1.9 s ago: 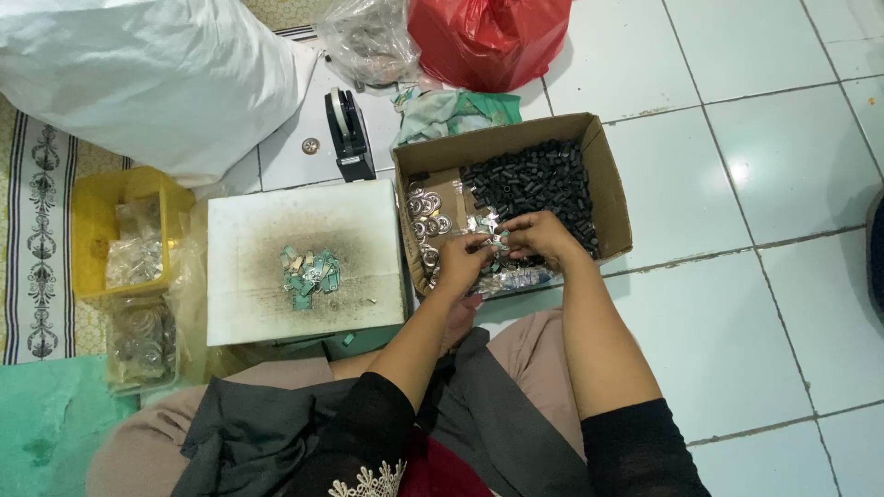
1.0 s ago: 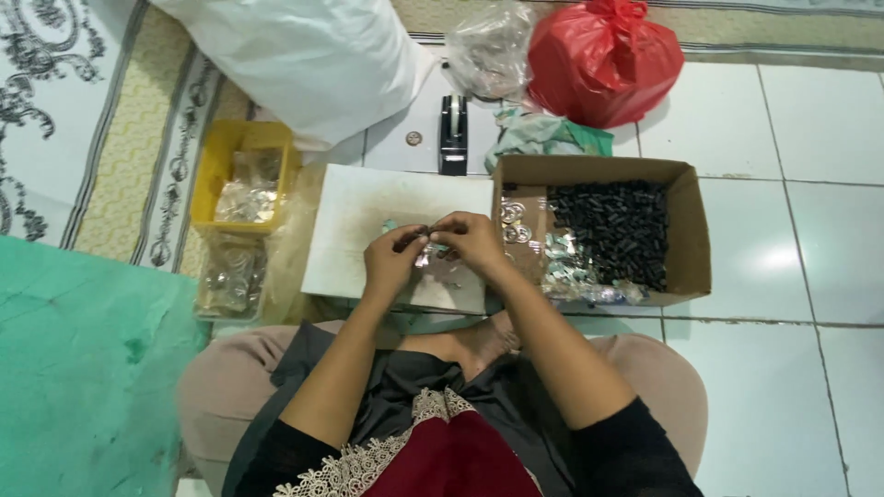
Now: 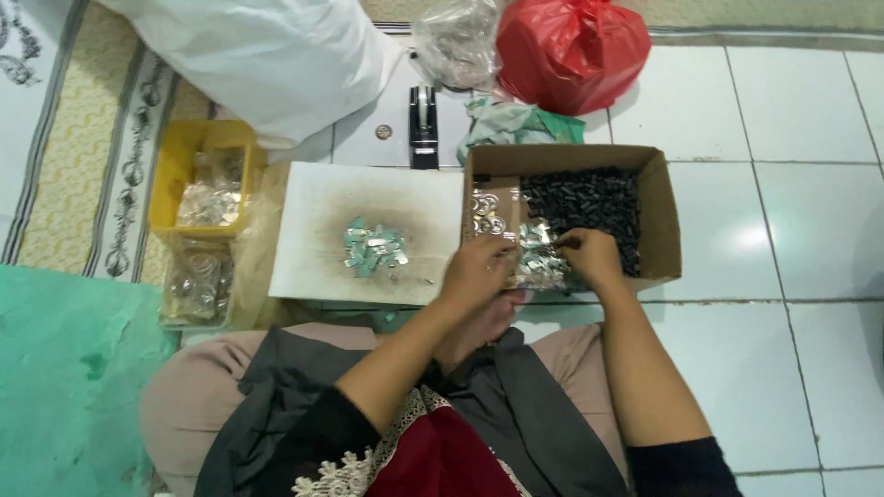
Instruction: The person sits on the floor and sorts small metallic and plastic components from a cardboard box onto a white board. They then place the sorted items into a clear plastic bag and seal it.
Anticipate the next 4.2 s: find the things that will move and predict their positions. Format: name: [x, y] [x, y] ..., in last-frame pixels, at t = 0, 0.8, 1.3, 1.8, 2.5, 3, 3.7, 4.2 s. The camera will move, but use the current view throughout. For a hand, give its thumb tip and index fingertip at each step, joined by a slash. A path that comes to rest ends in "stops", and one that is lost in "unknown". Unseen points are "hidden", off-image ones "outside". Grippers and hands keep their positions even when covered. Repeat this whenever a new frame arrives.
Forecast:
handful of silver and teal metal pieces: hidden hidden [542, 249] [545, 249] [548, 248] [549, 250] [513, 225] [394, 241]
left hand: [504, 261]/[516, 245] [534, 265]/[530, 250] [538, 266]/[534, 250] [534, 263]/[536, 261] [540, 260]/[542, 253] [548, 255]/[545, 246] [507, 222]/[500, 211] [393, 241]/[385, 231]
right hand: [561, 250]/[559, 240] [554, 253]/[548, 251] [555, 256]/[552, 261] [551, 251]/[548, 256] [558, 259]/[550, 249] [555, 254]/[554, 246] [519, 219]/[520, 212] [396, 236]/[397, 227]

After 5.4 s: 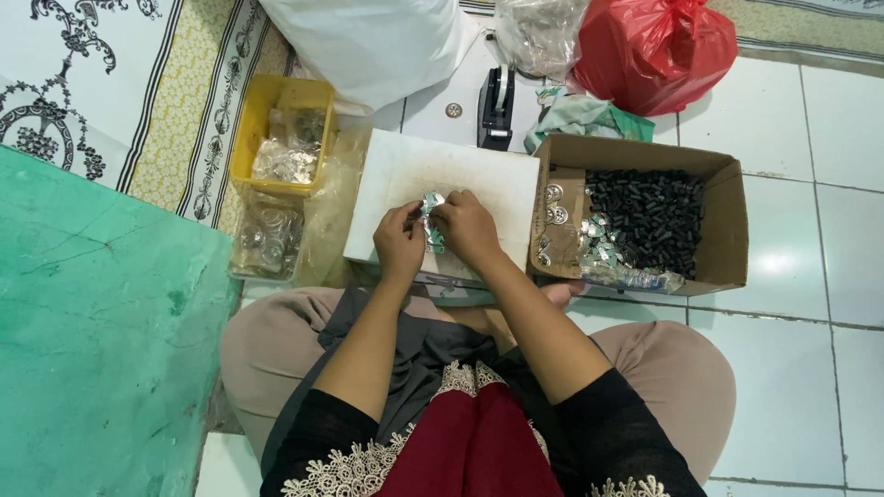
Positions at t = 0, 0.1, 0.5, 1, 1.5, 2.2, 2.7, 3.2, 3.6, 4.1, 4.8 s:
handful of silver and teal metal pieces: hidden hidden hidden hidden [609, 254] [611, 248] [615, 236] [618, 232] [608, 222] [484, 204] hidden
left hand: [418, 222]/[417, 204] [416, 221]/[416, 201] [451, 217]/[453, 204] [610, 248]/[617, 242] [597, 264]/[598, 244] [598, 257]/[601, 254] [611, 240]/[607, 234] [609, 232]/[606, 228] [605, 215]/[601, 211] [482, 207]/[477, 201] [445, 189]/[442, 178]
right hand: [436, 219]/[435, 216] [438, 210]/[440, 205] [618, 192]/[626, 182] [622, 267]/[620, 260] [628, 255]/[615, 242] [625, 258]/[614, 250] [621, 242]/[623, 232] [627, 236]/[629, 222] [615, 222]/[618, 210] [485, 205]/[486, 192] [523, 185]/[518, 169]

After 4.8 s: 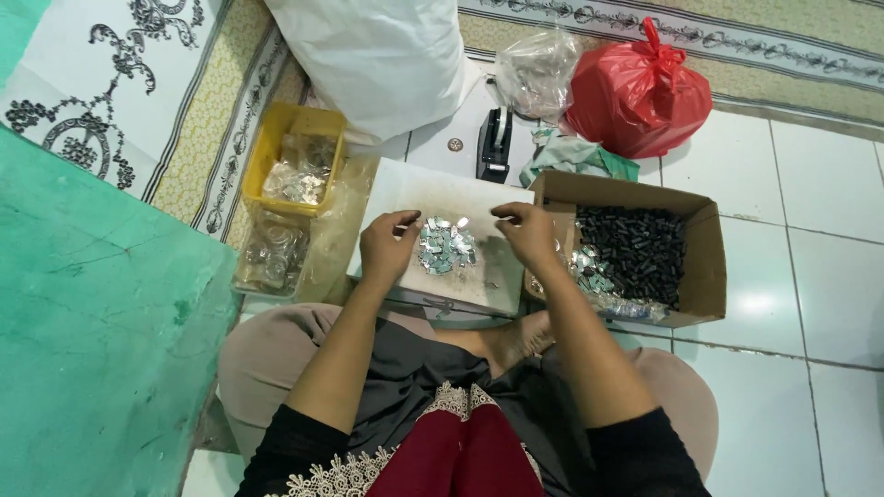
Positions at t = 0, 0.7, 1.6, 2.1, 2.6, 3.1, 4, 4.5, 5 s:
left hand: [419, 225]/[417, 214] [580, 274]/[583, 272] [570, 285]/[566, 272] [572, 282]/[577, 281] [576, 277]/[575, 271] [573, 279]/[572, 272] [575, 281]/[576, 276] [570, 281]/[568, 277] [576, 275]/[577, 272]
right hand: [497, 225]/[492, 209] [596, 289]/[586, 279] [597, 274]/[593, 268] [594, 281]/[590, 279] [585, 279]/[587, 272] [589, 278]/[592, 271] [594, 242]/[601, 242] [585, 287]/[576, 272] [577, 288]/[577, 279]

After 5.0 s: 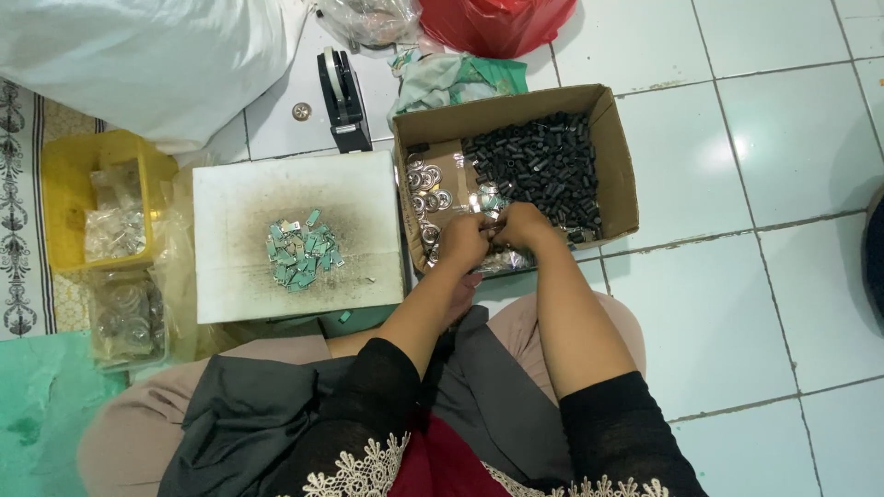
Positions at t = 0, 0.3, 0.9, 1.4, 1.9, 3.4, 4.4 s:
handful of silver and teal metal pieces: [490, 225] [489, 208] [495, 205] [402, 224] [301, 241] hidden hidden
small clear plastic bag: hidden hidden hidden hidden hidden [194, 252] [234, 343]
left hand: [487, 232]/[489, 227] [485, 210]/[480, 202] [488, 206]/[484, 195] [392, 224]/[387, 211] [291, 253]/[282, 235] [182, 284]/[157, 268] [265, 384]/[245, 391]
right hand: [497, 242]/[497, 229] [493, 212]/[496, 207] [503, 200]/[505, 190] [407, 217]/[412, 202] [316, 239]/[311, 225] [208, 236]/[213, 226] [287, 370]/[270, 335]

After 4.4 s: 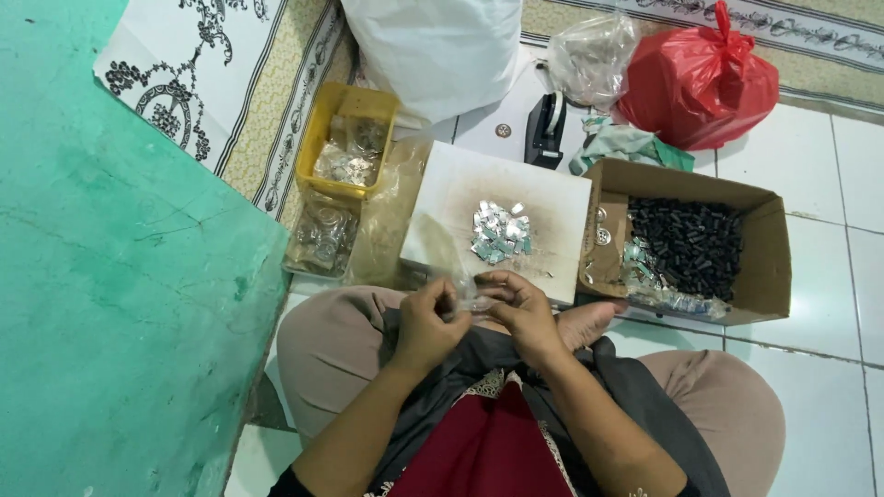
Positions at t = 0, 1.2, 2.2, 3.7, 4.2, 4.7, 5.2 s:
small clear plastic bag: [453, 269] [471, 296] [453, 264] [479, 227] [477, 227] stops
pinch of silver and teal metal pieces: hidden hidden hidden [522, 219] [537, 199] [479, 214] hidden
left hand: [464, 311]/[453, 308] [450, 287]/[445, 271] [440, 251]/[450, 254] [472, 240]/[471, 223] [475, 239]/[473, 218] [475, 238]/[475, 212] [471, 238]/[470, 208]
right hand: [484, 306]/[477, 275] [478, 309]/[477, 271] [469, 272]/[461, 272] [512, 231]/[518, 210] [526, 208]/[539, 188] [481, 221]/[483, 207] [485, 217]/[482, 203]

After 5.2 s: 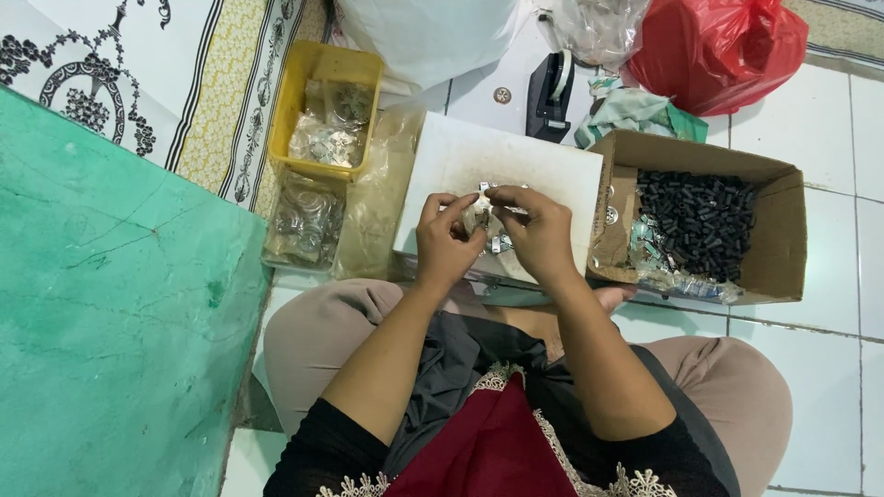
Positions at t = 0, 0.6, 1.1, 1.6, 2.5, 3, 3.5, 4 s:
left hand: [476, 231]/[475, 198] [461, 220]/[464, 191] [469, 222]/[468, 190] [473, 221]/[468, 190] stops
right hand: [493, 210]/[490, 194] [487, 222]/[481, 197] [503, 208]/[496, 197] [519, 202]/[520, 189] [480, 201]/[475, 188] [519, 186]/[514, 173] [512, 237]/[517, 210] [515, 230]/[520, 205]

